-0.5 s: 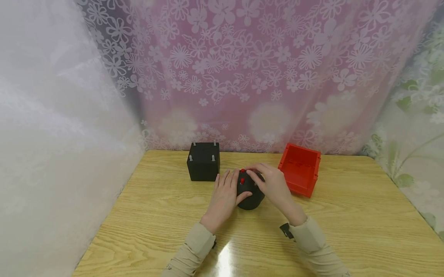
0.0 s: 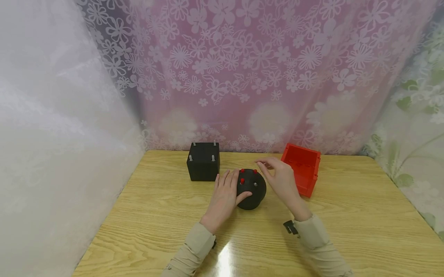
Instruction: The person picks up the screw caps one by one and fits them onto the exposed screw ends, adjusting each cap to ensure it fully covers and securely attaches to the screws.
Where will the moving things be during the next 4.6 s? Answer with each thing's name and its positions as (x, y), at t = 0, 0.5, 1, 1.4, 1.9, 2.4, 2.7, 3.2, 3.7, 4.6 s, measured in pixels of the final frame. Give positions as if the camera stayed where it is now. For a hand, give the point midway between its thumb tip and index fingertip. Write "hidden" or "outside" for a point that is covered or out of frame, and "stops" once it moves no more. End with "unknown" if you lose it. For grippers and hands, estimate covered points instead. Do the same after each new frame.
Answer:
right hand: (261, 164) (274, 157) (291, 149) (298, 147) (301, 152) (301, 159) (301, 163) (303, 164) (302, 163) (299, 155)

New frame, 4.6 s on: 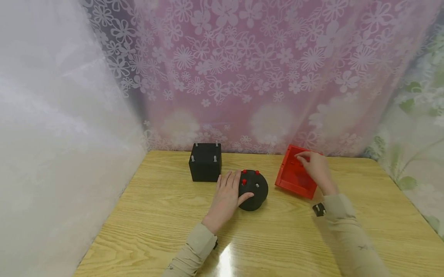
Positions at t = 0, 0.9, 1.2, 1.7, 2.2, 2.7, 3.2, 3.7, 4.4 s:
red screw cap: (296, 157) (294, 157) (290, 160) (283, 163) (278, 167) (268, 173) (261, 180) (258, 183) (258, 184)
right hand: (301, 156) (299, 156) (294, 158) (287, 161) (283, 165) (273, 171) (267, 180) (264, 182) (263, 184)

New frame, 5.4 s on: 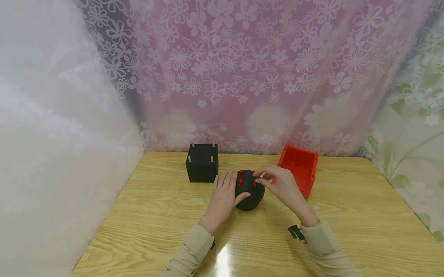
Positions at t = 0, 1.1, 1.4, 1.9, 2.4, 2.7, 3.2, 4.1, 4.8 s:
black cylinder with screws: (249, 190) (246, 190) (247, 190) (246, 189) (247, 187) (247, 184) (248, 179) (247, 173) (248, 168)
red screw cap: (254, 184) (254, 183) (254, 183) (254, 183) (254, 180) (254, 177) (255, 172) (254, 165) (254, 160)
red screw cap: (241, 182) (241, 181) (240, 182) (241, 181) (241, 178) (241, 175) (242, 171) (242, 164) (242, 159)
right hand: (259, 179) (260, 188) (260, 188) (260, 188) (260, 184) (260, 181) (260, 177) (260, 171) (259, 165)

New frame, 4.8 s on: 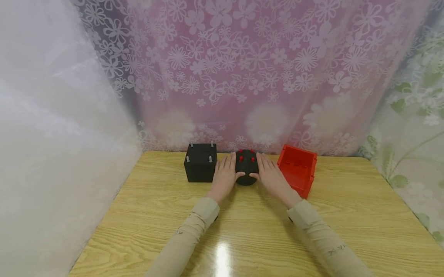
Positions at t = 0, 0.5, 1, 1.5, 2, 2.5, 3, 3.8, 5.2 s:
black cube with screws: (201, 163) (201, 163) (201, 163) (201, 163) (201, 163) (201, 163) (202, 162) (202, 163) (206, 171)
left hand: (244, 162) (245, 160) (243, 162) (226, 165) (198, 156) (198, 156) unknown
right hand: (258, 165) (259, 162) (261, 162) (250, 166) (226, 163) (216, 161) (213, 157) (213, 159) (217, 167)

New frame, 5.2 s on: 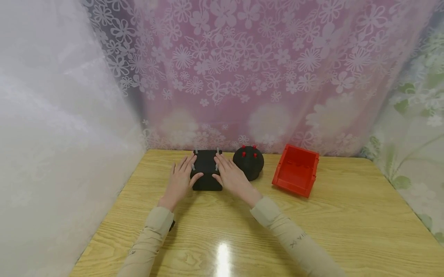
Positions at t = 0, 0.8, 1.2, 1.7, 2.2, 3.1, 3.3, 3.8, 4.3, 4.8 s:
black cube with screws: (207, 170) (211, 176) (212, 178) (215, 180) (218, 182) (224, 186) (225, 186) (229, 186) (234, 187) (239, 187)

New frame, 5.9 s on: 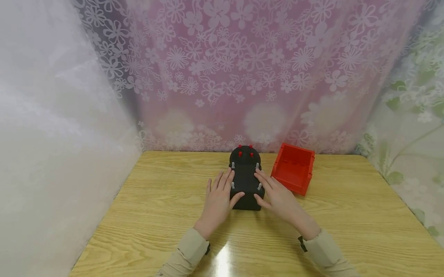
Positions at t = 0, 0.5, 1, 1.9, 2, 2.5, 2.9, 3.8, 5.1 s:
right hand: (259, 185) (259, 185) (260, 186) (275, 166) (282, 157) (290, 151) (293, 159) (294, 162) (289, 155)

